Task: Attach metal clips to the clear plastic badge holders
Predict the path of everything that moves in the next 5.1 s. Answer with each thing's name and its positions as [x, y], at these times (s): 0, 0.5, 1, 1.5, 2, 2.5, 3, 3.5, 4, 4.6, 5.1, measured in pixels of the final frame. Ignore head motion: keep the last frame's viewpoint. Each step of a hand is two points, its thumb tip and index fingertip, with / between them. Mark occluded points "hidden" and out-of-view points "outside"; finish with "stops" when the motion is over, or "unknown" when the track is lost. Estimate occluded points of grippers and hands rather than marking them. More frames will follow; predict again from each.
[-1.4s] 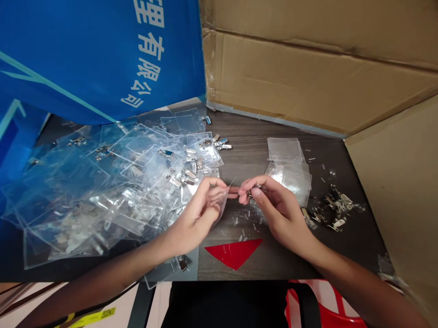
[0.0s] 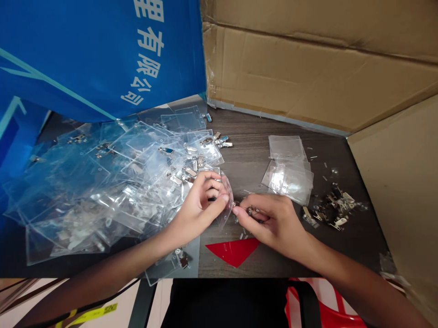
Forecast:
clear plastic badge holder: [222, 199] [227, 196] [219, 193] [211, 198] [213, 204] [213, 207] [211, 204] [222, 194] [222, 193] [223, 197] [193, 168]
metal badge clip: [246, 211] [246, 212] [242, 213] [240, 214] [237, 211] [238, 212] [237, 210] [240, 208] [239, 209] [238, 211] hidden
left hand: [229, 193]/[222, 181] [230, 202]/[227, 179] [227, 203]/[211, 172] [223, 203]/[206, 181] [222, 202]/[209, 182] [225, 202]/[215, 186] [224, 203]/[209, 176] [235, 206]/[221, 167] [231, 208]/[223, 172] [232, 211]/[226, 175] [209, 179]/[193, 136]
right hand: [234, 210]/[244, 224] [235, 226]/[231, 220] [228, 231]/[240, 228] [231, 220]/[239, 229] [233, 218]/[235, 227] [232, 215]/[229, 225] [233, 212]/[236, 227] [235, 216]/[224, 214] [235, 215]/[225, 216] [238, 213]/[236, 224] [289, 167]/[282, 162]

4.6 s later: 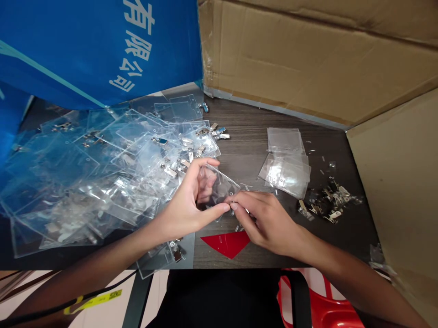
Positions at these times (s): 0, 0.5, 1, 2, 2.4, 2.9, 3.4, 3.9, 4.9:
clear plastic badge holder: [218, 190] [186, 159] hidden hidden hidden hidden hidden hidden hidden
left hand: [227, 203]/[221, 167] [204, 171]/[187, 125] [146, 120]/[123, 94] [192, 153]/[191, 140] [206, 171]/[209, 160] [209, 178]/[214, 170] [222, 201]/[227, 204] [218, 202]/[225, 206] [211, 248]/[220, 238]
right hand: [233, 206]/[231, 216] [286, 159]/[279, 155] [309, 197]/[313, 186] [316, 192]/[311, 191] [324, 172]/[314, 169] [304, 160]/[293, 156] [307, 150]/[285, 144] [281, 160]/[283, 162] [280, 163]/[279, 158]

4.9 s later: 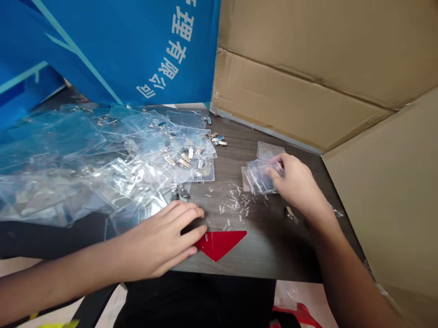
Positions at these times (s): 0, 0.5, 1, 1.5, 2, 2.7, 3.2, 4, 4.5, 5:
clear plastic badge holder: [263, 173] [274, 156] [230, 171] [220, 190] [214, 212] [206, 184] [208, 181] [213, 188] [208, 183] [212, 191]
metal badge clip: hidden hidden hidden hidden hidden hidden [232, 182] [232, 194] [227, 187] [228, 195]
left hand: [195, 241]/[206, 233] [190, 220]/[191, 224] [222, 177]/[219, 178] [220, 191]/[223, 192] [223, 224]/[216, 204] [217, 188]/[223, 175] [214, 182]/[215, 153] [221, 191]/[225, 160] [218, 186]/[218, 154] [221, 194]/[225, 162]
right hand: [268, 170]/[267, 167] [280, 148]/[282, 158] [238, 169]/[236, 181] [227, 189]/[227, 192] [222, 207]/[221, 216] [243, 170]/[239, 167] [226, 182]/[230, 190] [214, 200]/[227, 202] [226, 193]/[219, 192] [215, 205]/[224, 198]

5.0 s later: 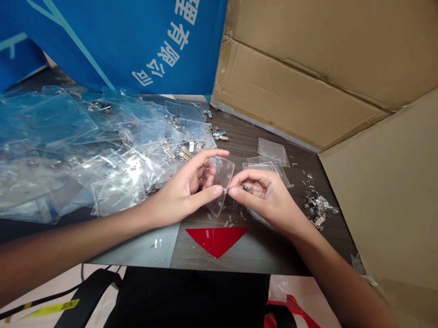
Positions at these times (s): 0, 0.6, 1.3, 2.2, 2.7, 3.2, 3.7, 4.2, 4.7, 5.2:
clear plastic badge holder: [218, 185] [215, 183] [210, 178] [198, 145] [148, 112] hidden hidden hidden hidden hidden
clear plastic badge holder: hidden hidden [264, 171] [264, 171] [264, 171] [260, 173] [260, 175] [257, 173] [234, 170] [229, 160]
left hand: [226, 189]/[229, 156] [228, 187]/[225, 154] [225, 185]/[217, 154] [218, 166]/[203, 125] [162, 111]/[132, 47] [204, 156]/[215, 136] [214, 173]/[222, 168] [219, 180]/[222, 181] [226, 156]/[240, 170] [222, 164]/[229, 158]
right hand: [220, 200]/[229, 193] [228, 200]/[224, 182] [218, 210]/[223, 181] [233, 192]/[231, 171] [234, 194]/[226, 196] [260, 191]/[259, 166] [262, 189]/[266, 184] [260, 179]/[265, 188] [252, 178]/[240, 174] [234, 178]/[238, 170]

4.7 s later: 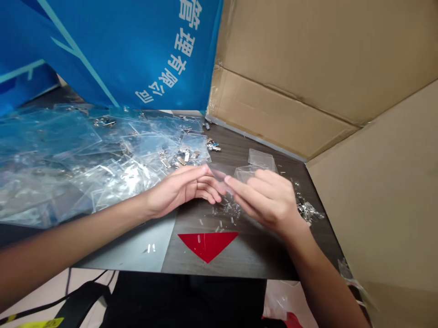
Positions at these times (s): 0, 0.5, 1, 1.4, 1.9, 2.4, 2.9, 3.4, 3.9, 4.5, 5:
clear plastic badge holder: [220, 178] [218, 170] [215, 194] [203, 199] [200, 202] [205, 205] [204, 194] [205, 195] [206, 200] [203, 194] [198, 193]
metal badge clip: hidden hidden hidden hidden [240, 185] [231, 186] [221, 191] [219, 198] [217, 200] [223, 194] [224, 194]
left hand: [214, 166]/[228, 179] [212, 173]/[219, 168] [204, 164]/[216, 174] [204, 197]/[206, 184] [206, 199]/[203, 187] [211, 201]/[213, 186] [212, 191]/[207, 182] [214, 190]/[209, 182] [216, 196]/[210, 184] [220, 198]/[213, 185] [216, 191]/[214, 182]
right hand: [238, 185]/[227, 181] [223, 185]/[227, 179] [233, 183]/[228, 186] [225, 190]/[220, 179] [240, 201]/[234, 177] [227, 181]/[223, 181] [216, 189]/[218, 195] [211, 200]/[217, 205] [206, 204]/[218, 211] [218, 195]/[210, 192] [221, 195]/[214, 185]

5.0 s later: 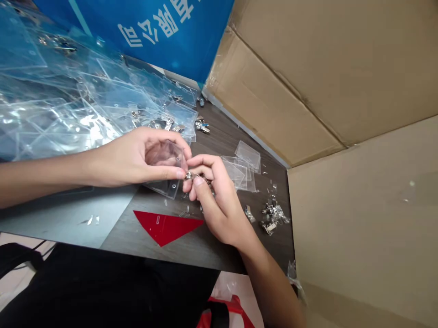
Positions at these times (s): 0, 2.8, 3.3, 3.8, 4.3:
clear plastic badge holder: [166, 169] [139, 82] hidden hidden hidden
clear plastic badge holder: [234, 172] [225, 171] [210, 166] [197, 160] [186, 162]
metal badge clip: hidden hidden [248, 165] [225, 190] [220, 180]
left hand: [188, 172]/[189, 162] [145, 67]/[128, 24] [199, 168]/[197, 171] [190, 134]/[195, 151] [192, 160]/[195, 148]
right hand: [193, 177]/[187, 165] [224, 185]/[235, 167] [214, 165]/[222, 161] [209, 167]/[200, 168] [201, 175]/[196, 158]

